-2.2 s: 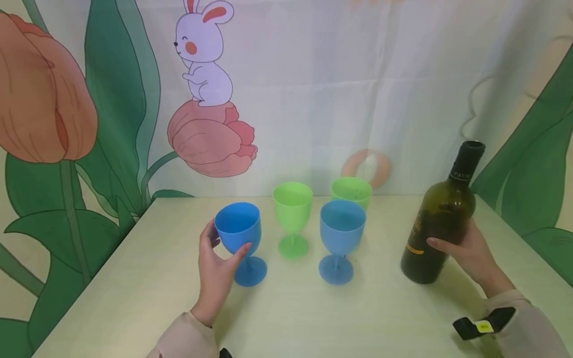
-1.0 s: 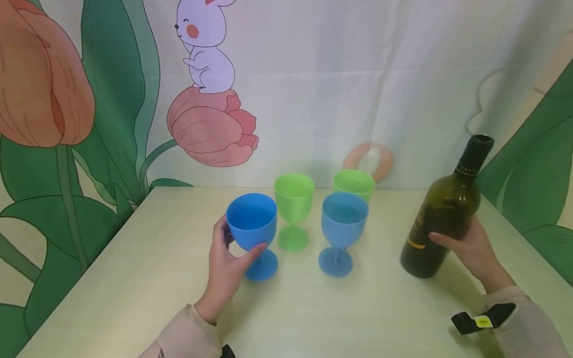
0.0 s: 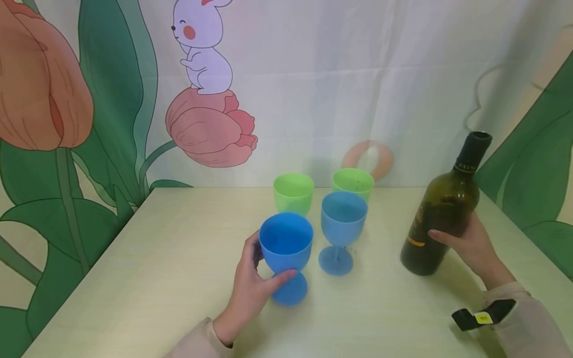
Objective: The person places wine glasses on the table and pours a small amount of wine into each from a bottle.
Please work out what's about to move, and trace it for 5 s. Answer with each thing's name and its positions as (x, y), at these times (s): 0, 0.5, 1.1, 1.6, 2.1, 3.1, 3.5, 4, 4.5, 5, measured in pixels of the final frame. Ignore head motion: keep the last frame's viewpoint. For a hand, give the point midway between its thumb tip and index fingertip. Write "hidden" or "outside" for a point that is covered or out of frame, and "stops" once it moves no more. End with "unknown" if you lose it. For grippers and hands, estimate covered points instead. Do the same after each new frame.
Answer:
dark blue plastic goblet: (286, 253) (300, 261) (314, 266) (320, 268) stops
dark green wine bottle: (443, 210) (443, 209) (443, 210) (442, 212) (448, 215) (439, 244) (431, 250) (426, 253) stops
left hand: (282, 242) (296, 248) (308, 253) (314, 253) stops
right hand: (424, 212) (425, 211) (425, 211) (424, 211) (430, 214) (422, 241) (415, 248) (413, 251) (415, 252) (419, 250)

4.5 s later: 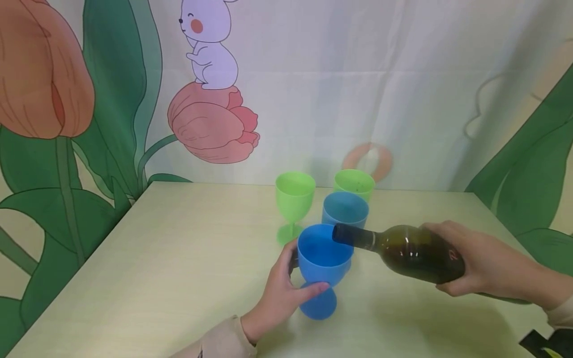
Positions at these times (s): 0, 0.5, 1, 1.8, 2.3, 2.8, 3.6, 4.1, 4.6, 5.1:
dark green wine bottle: (424, 256) (424, 253) (425, 250) (424, 246) stops
right hand: (414, 254) (418, 252) (421, 249) (423, 246) stops

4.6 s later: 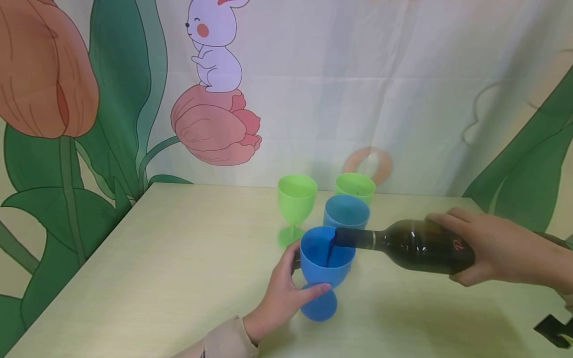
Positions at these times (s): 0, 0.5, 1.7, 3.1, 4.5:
dark green wine bottle: (424, 246) (424, 248) (435, 258) (431, 249) (437, 235)
right hand: (426, 245) (424, 247) (430, 256) (415, 245) (420, 235)

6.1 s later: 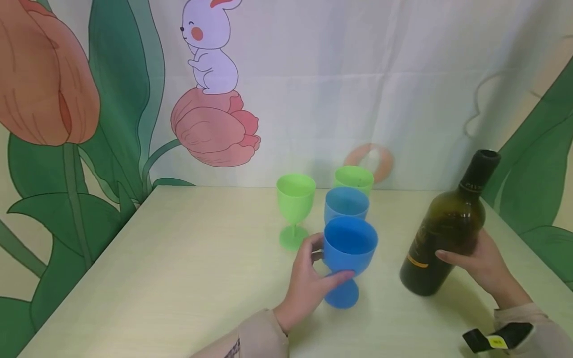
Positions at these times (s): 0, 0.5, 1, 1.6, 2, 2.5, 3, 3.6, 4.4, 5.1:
dark blue plastic goblet: (348, 257) (355, 250) (360, 247) stops
left hand: (336, 244) (342, 239) (347, 236) (345, 236) (337, 237) (315, 229) (296, 220) (291, 208) (291, 200) (291, 203)

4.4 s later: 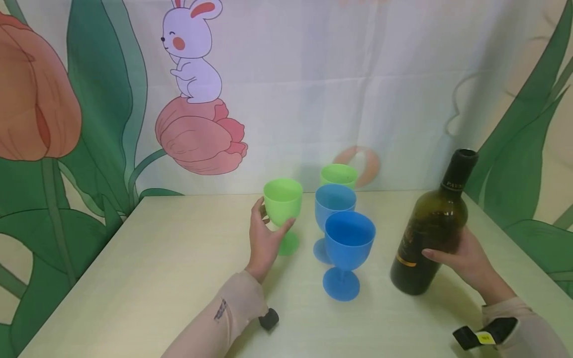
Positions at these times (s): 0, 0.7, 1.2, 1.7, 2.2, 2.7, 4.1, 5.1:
green plastic goblet: (284, 212) (282, 214) (280, 219) (280, 227) (281, 233) (285, 243) (300, 267) (300, 272)
left hand: (280, 205) (279, 208) (276, 212) (278, 219) (278, 226) (282, 235) (294, 258) (296, 262)

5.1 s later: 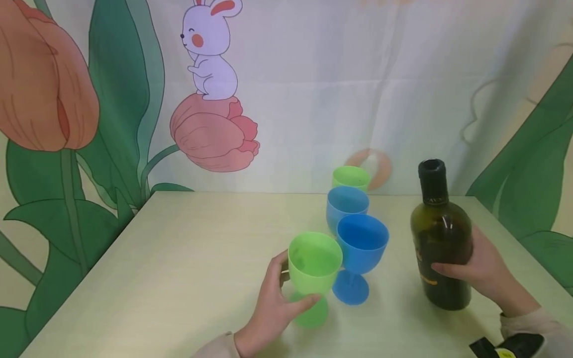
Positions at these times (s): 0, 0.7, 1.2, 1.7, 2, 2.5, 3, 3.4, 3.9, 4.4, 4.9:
dark green wine bottle: (441, 242) (429, 256) (424, 259) (423, 260) (423, 261) (422, 263) (422, 263) (422, 262) (422, 260) stops
right hand: (424, 238) (412, 252) (408, 258) (411, 259) (411, 261) (413, 262) (414, 262) stops

